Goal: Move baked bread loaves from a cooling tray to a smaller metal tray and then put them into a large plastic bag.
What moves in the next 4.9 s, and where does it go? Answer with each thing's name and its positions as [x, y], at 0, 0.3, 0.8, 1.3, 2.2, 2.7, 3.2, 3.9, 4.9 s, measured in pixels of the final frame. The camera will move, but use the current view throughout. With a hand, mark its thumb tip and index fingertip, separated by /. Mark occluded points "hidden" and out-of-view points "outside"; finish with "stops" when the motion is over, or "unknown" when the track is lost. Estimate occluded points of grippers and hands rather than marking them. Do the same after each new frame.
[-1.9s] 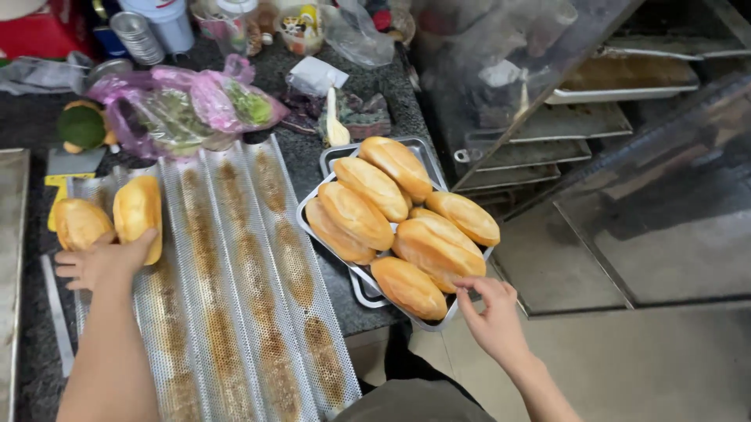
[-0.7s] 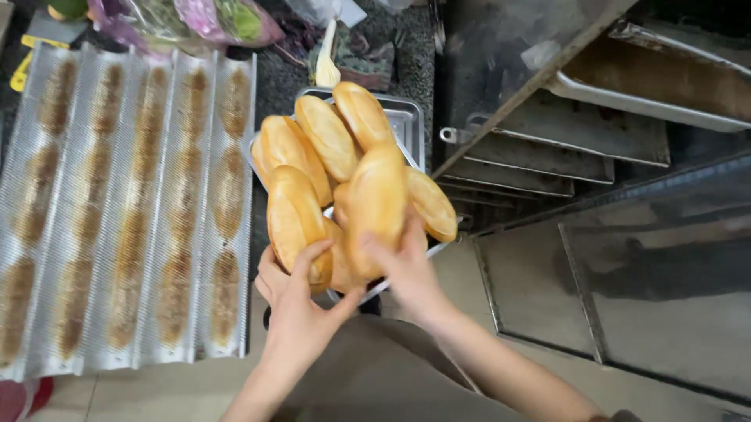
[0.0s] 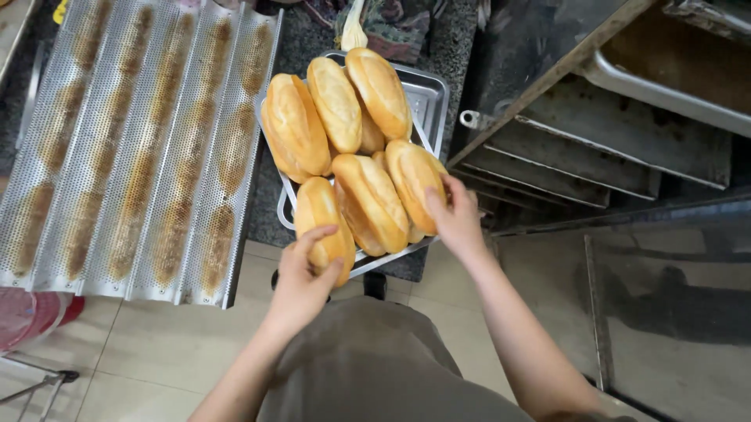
small metal tray: [352, 173] [352, 173] [352, 173] [352, 173] [349, 184] [364, 207] [343, 210] [2, 364] outside
golden bread loaf: [323, 229] [333, 217] [335, 216] [338, 219] [342, 230] [355, 237] [337, 231] [117, 339] outside
golden bread loaf: [417, 184] [413, 181] [411, 179] [412, 183] [419, 197] [429, 204] [420, 193] [158, 258] outside
left hand: [337, 263]/[330, 227] [354, 262]/[348, 221] [348, 251]/[328, 205] [352, 255]/[325, 207] [298, 239]/[284, 237] [302, 243]/[317, 232] [275, 250]/[291, 232] outside/[52, 387] outside
right hand: [429, 192]/[439, 176] [424, 202]/[443, 178] [381, 222]/[396, 189] [374, 239]/[379, 205] [465, 176]/[462, 175] [448, 184]/[428, 190] [451, 164]/[430, 176] [204, 195]/[200, 214] outside

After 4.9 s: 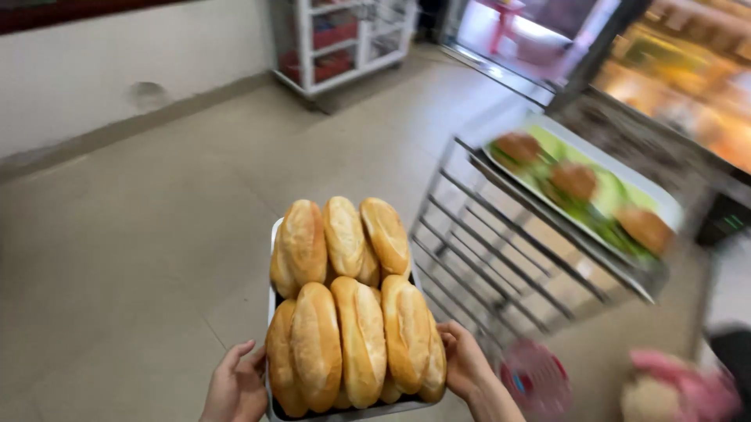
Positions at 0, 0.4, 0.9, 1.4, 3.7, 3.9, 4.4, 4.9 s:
small metal tray: [350, 314] [340, 248] [398, 210] [437, 178] [603, 299] [620, 321] [650, 376] [732, 396]
golden bread loaf: [317, 346] [309, 272] [366, 217] [407, 179] [588, 262] [604, 277] [634, 330] [708, 354]
golden bread loaf: [406, 333] [388, 258] [434, 229] [470, 196] [572, 299] [582, 313] [599, 352] [680, 372]
left hand: [250, 344]/[284, 341] [248, 267]/[279, 266] [319, 186]/[344, 198] [370, 152]/[388, 166] [584, 255]/[578, 273] [598, 273]/[590, 291] [642, 335]/[635, 353] outside/[748, 402]
right hand: [440, 325]/[423, 331] [420, 259]/[405, 265] [463, 251]/[446, 250] [494, 220]/[478, 218] [579, 305]/[579, 298] [596, 324]/[598, 317] [606, 376]/[608, 367] [638, 402]/[638, 396]

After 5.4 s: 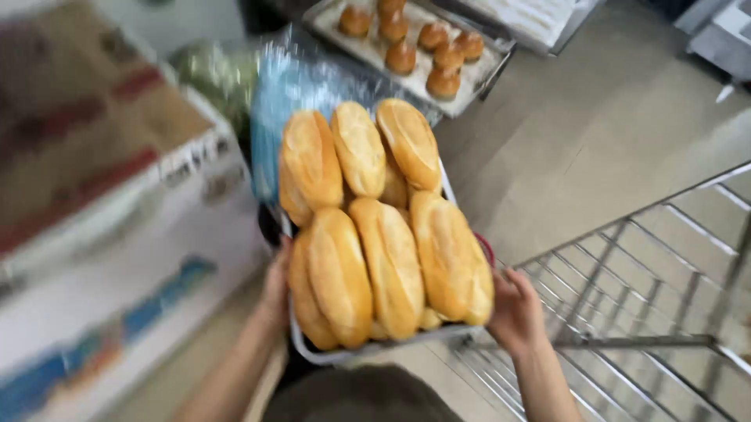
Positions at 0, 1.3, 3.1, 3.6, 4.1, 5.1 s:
small metal tray: [375, 237] [549, 207] [425, 122] hidden hidden [310, 213]
golden bread loaf: [339, 277] [537, 253] [472, 156] hidden hidden [364, 224]
golden bread loaf: [444, 254] [637, 248] [505, 90] hidden hidden [359, 149]
large clear plastic bag: [329, 100] [329, 100] [198, 12] outside [148, 71] [118, 84]
left hand: [285, 242]/[325, 238] [345, 215]/[339, 210] [106, 54]/[91, 12] [119, 105]/[87, 50] [173, 115]/[161, 104] [116, 179]/[116, 167]
right hand: [508, 275]/[470, 266] [551, 315]/[566, 267] [526, 224]/[501, 210] unknown

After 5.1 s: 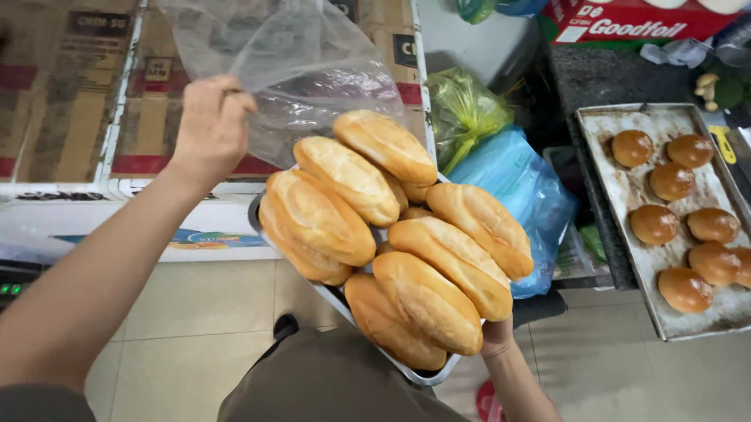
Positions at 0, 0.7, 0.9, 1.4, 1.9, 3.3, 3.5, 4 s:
small metal tray: [387, 251] [378, 236] [378, 230] [372, 219] [364, 212] [336, 225] [334, 224] [331, 213]
golden bread loaf: [427, 301] [413, 276] [415, 268] [397, 259] [382, 250] [333, 271] [331, 268] [340, 252]
golden bread loaf: [480, 229] [464, 214] [465, 207] [450, 203] [441, 197] [396, 202] [392, 198] [409, 191]
large clear plastic bag: [287, 70] [267, 75] [261, 66] [230, 71] [196, 60] [146, 75] [150, 73] [178, 60]
left hand: [252, 123]/[258, 115] [218, 156]/[213, 151] [213, 145]/[205, 144] [241, 164]/[238, 161] [248, 169]/[245, 164] [280, 103]/[281, 103] [297, 100]/[298, 99] [259, 148]/[260, 125]
right hand: [493, 273]/[462, 255] [471, 270]/[440, 250] [468, 266]/[439, 245] [445, 283]/[425, 249] [431, 283]/[411, 250] [410, 277]/[385, 258] [407, 276]/[384, 256] [405, 275]/[381, 250]

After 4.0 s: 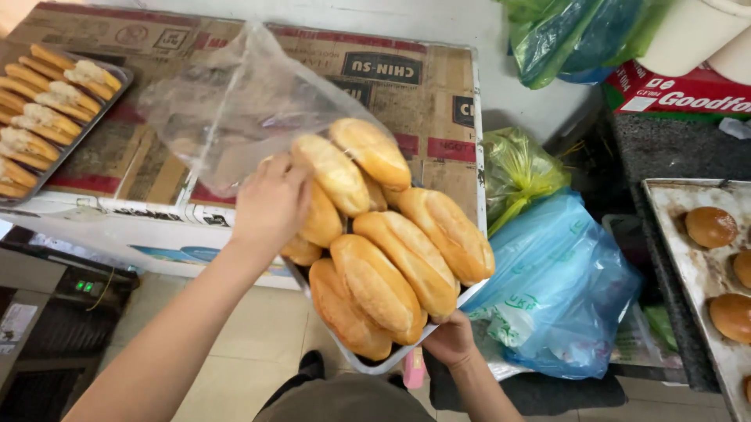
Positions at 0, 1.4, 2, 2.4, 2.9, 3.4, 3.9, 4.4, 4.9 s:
small metal tray: [370, 249] [337, 241] [352, 233] [345, 241] [328, 230] [401, 174] stops
golden bread loaf: [375, 287] [419, 372] [415, 373] [409, 385] [407, 386] [435, 409] outside [479, 386] [425, 255]
golden bread loaf: [447, 234] [403, 237] [417, 244] [411, 251] [381, 250] [443, 202] stops
large clear plastic bag: [258, 111] [271, 162] [318, 186] [342, 196] [344, 217] [383, 206] [371, 182] [383, 171] [399, 160]
left hand: [313, 186]/[316, 166] [385, 285]/[386, 271] [375, 308]/[367, 276] [326, 325]/[305, 301] [297, 354]/[315, 361] [350, 340]/[348, 363] [377, 318]/[372, 290] [403, 298]/[399, 294] [401, 295]/[400, 291]
right hand: [438, 317]/[415, 289] [412, 314]/[392, 298] [408, 304]/[394, 290] [407, 299]/[389, 285] [379, 310]/[361, 319] [413, 356]/[411, 369] outside [514, 383]/[485, 369] [440, 283]/[427, 277]

